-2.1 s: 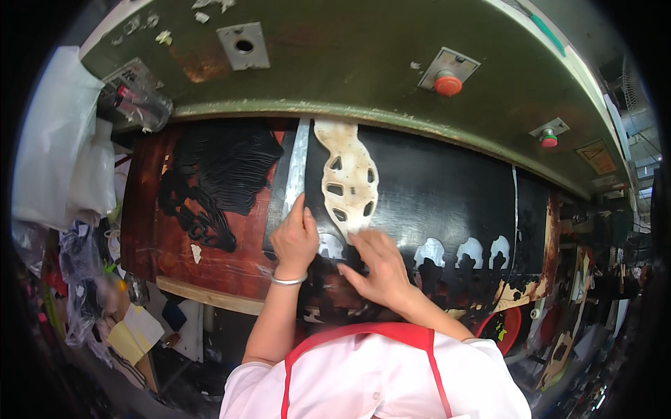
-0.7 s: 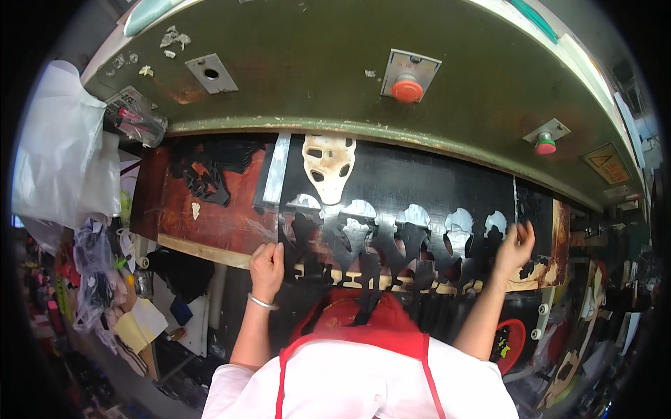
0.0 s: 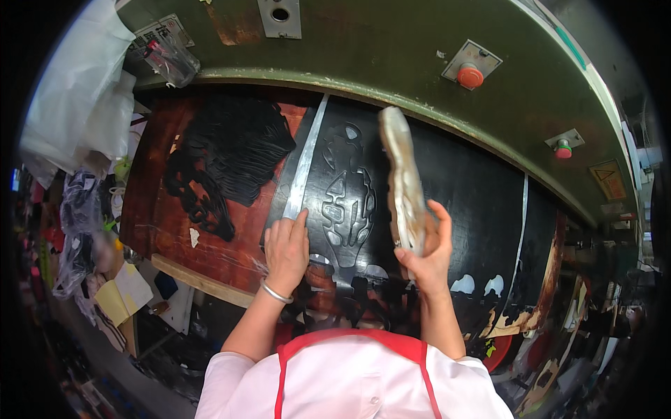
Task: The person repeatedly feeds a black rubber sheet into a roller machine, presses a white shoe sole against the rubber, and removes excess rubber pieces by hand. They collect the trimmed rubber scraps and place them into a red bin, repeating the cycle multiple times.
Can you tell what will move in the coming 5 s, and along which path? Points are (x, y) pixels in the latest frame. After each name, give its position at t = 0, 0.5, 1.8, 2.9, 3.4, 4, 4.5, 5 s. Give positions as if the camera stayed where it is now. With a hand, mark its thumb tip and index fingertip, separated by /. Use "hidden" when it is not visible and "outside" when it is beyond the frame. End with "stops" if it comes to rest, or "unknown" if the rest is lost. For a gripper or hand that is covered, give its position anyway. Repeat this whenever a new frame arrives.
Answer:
white sole-shaped cutting die: (405, 189) (402, 175) (398, 139) (462, 210) (448, 158) (448, 158) (448, 158) (461, 205)
black rubber sheet: (409, 209) (409, 209) (420, 177) (405, 213) (407, 201) (425, 173) (423, 189) (400, 213)
red-brown wooden sliding table: (346, 215) (346, 215) (392, 187) (381, 221) (401, 196) (420, 168) (419, 194) (411, 224)
left hand: (305, 230)/(306, 210) (304, 206)/(306, 187) (293, 183)/(290, 194) (282, 280)/(282, 287) (293, 215)/(287, 225) (305, 154)/(295, 166) (284, 198)/(284, 212) (266, 273)/(271, 281)
right hand: (396, 251)/(429, 201) (386, 226)/(428, 182) (514, 239)/(508, 242) (448, 261)/(484, 221) (506, 157)/(541, 160) (522, 201)/(531, 207) (516, 242)/(524, 239) (451, 257)/(483, 212)

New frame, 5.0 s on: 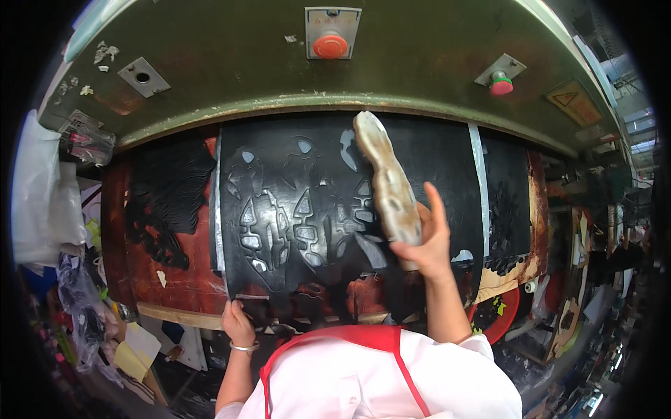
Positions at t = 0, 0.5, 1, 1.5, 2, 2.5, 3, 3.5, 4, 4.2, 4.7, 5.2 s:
white sole-shaped cutting die: (390, 186) (453, 194) (412, 143) (412, 124) (412, 124) (412, 160) (492, 200) (461, 181) (447, 145) stops
black rubber sheet: (348, 204) (346, 211) (347, 191) (343, 173) (353, 167) (346, 201) (350, 210) (350, 212) (353, 179) (342, 181) (374, 160) (377, 175)
red-brown wooden sliding table: (330, 220) (330, 220) (346, 189) (347, 167) (347, 185) (344, 216) (349, 225) (349, 225) (353, 201) (349, 204) (364, 184) (388, 173)
left hand: (232, 300)/(241, 306) (231, 306)/(238, 308) (224, 256)/(229, 258) (214, 188)/(222, 200) (217, 192)/(222, 208) (227, 260)/(229, 267) (234, 311)/(236, 309) (232, 298)/(235, 299) (226, 249)/(224, 251) (224, 218)/(224, 223) (212, 181)/(210, 184) (207, 213)/(211, 213)
right hand: (392, 246)/(423, 184) (447, 258)/(478, 207) (400, 180)/(439, 129) (469, 90)/(523, 99) (467, 184)/(465, 187) (397, 207)/(430, 160) (483, 252)/(508, 222) (446, 231)/(474, 201) (475, 174)/(492, 165) (483, 101)/(526, 99) (473, 141)/(508, 140) (465, 214)/(462, 219)

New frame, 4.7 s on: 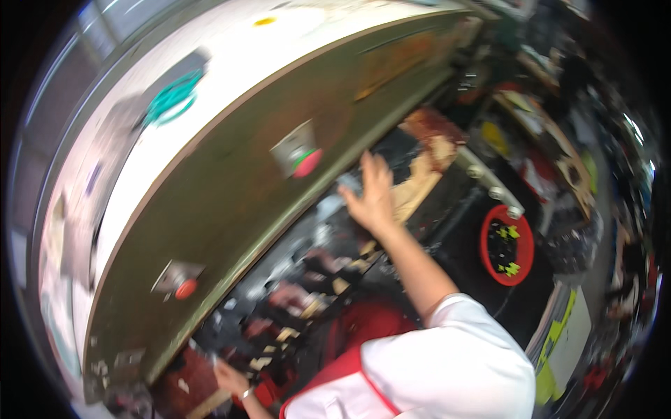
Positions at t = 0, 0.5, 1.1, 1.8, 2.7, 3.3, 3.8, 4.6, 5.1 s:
white sole-shaped cutting die: (327, 211) (327, 211) (362, 244) (484, 222) (487, 235) stops
black rubber sheet: (288, 278) (301, 282) (309, 318) (361, 305) (351, 351) (342, 326) (332, 318) (330, 323) (328, 323)
bunch of black rubber cut-outs: hidden hidden hidden (407, 277) (197, 224) (360, 336) (383, 330) (160, 324) (348, 376)
red-brown wooden sliding table: (309, 278) (332, 256) (317, 280) stops
left hand: (218, 360)/(219, 360) (234, 380)/(236, 377) (255, 411)/(245, 407) (432, 300)/(441, 286) (125, 185)/(133, 181) (334, 324)/(347, 311) (397, 330)/(396, 320) (106, 361)/(106, 333) (388, 381)/(392, 373)
right hand: (342, 187)/(369, 153) (390, 243)/(394, 244) (382, 292)/(379, 246) (482, 258)/(493, 230) (443, 330)/(451, 324) (429, 335)/(432, 329) (413, 327)/(411, 332) (397, 351)/(399, 349) (406, 362)/(406, 361)

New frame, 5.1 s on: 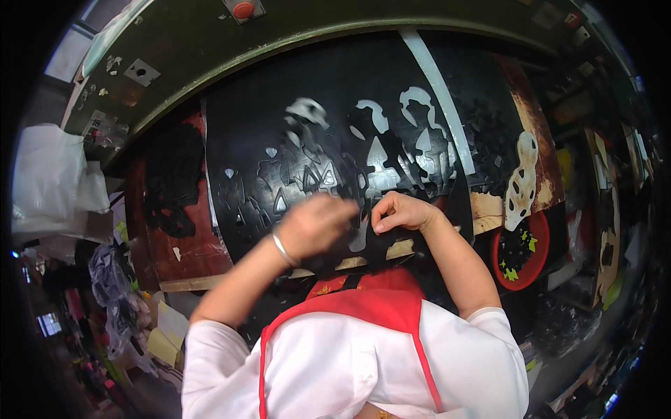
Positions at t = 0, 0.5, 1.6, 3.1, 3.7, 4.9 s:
black rubber sheet: (330, 152) (329, 151) (325, 158) (313, 168) (303, 174) (323, 152)
bunch of black rubber cut-outs: (315, 168) (323, 173) (270, 196) (172, 182) (219, 210) (233, 204)
left hand: (347, 223)/(359, 206) (311, 162)/(323, 159) (311, 254)/(310, 243) (176, 192)/(174, 181) (211, 225)/(218, 217) (258, 220)/(260, 206)
right hand: (377, 231)/(377, 232) (369, 214)/(378, 213) (330, 247)/(334, 249) (295, 265)/(296, 264) (298, 264)/(300, 256) (273, 224)/(279, 227)

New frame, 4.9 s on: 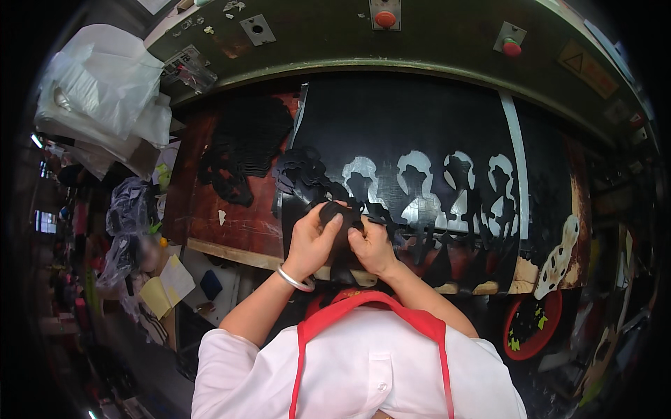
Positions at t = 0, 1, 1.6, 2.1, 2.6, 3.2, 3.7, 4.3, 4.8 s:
white sole-shaped cutting die: (558, 257) (558, 257) (558, 257) (558, 257) (558, 257) (558, 257) (553, 249) (552, 252) (551, 235)
black rubber sheet: (409, 178) (407, 171) (393, 157) (360, 161) (397, 160) (435, 170) (430, 168) (438, 166) (423, 178)
bunch of black rubber cut-outs: (315, 194) (204, 131) (146, 139) (211, 160) (232, 167) stops
left hand: (340, 218)/(343, 207) (116, 113)/(137, 103) (102, 122)/(110, 116) (218, 168)/(217, 159) (291, 226)/(284, 213) (285, 168)/(279, 161) (282, 160)/(277, 159) (286, 159)/(279, 158) (296, 171)/(290, 163)
right hand: (347, 227)/(349, 232) (362, 220)/(364, 230) (356, 258)/(363, 256) (414, 239)/(401, 230) (510, 224)/(513, 223) (509, 270)/(506, 274) (520, 270)/(549, 262) (559, 282)/(556, 251) (556, 253)/(551, 231)

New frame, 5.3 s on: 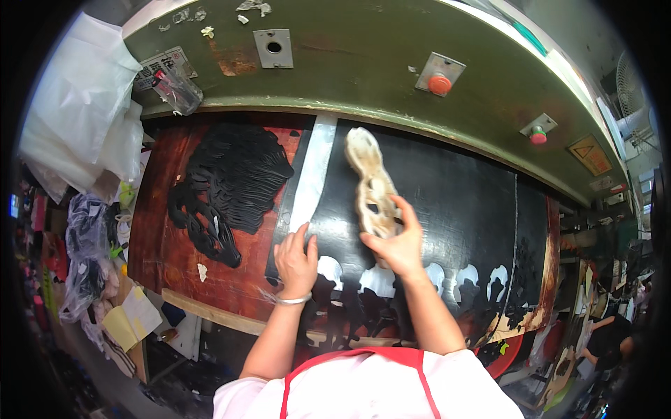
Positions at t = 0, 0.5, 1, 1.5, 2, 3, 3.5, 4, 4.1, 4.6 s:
white sole-shaped cutting die: (374, 194) (359, 177) (349, 160) (349, 160) (349, 160) (403, 195) (392, 156) stops
black rubber sheet: (414, 220) (414, 220) (407, 197) (402, 197) (407, 207) (411, 223) (403, 211) (399, 196) (398, 195) (401, 205)
red-brown wooden sliding table: (351, 236) (351, 236) (385, 185) (381, 189) (380, 205) (365, 228) (384, 201) (402, 181) (405, 179) (403, 200)
left hand: (313, 238)/(305, 225) (316, 209)/(311, 196) (301, 192)/(297, 200) (302, 179)/(298, 193) (299, 236)/(294, 246) (298, 295)/(295, 302) (300, 224)/(294, 235) (300, 176)/(292, 188) (299, 177)/(293, 188) (286, 214)/(284, 226)
right hand: (366, 240)/(394, 198) (355, 225)/(368, 198) (514, 129)/(549, 144) (507, 210)/(508, 214) (486, 194)/(504, 185) (394, 244)/(428, 198) (513, 141)/(537, 152) (514, 154)/(544, 161) (512, 182)/(532, 188) (510, 242)/(510, 240)

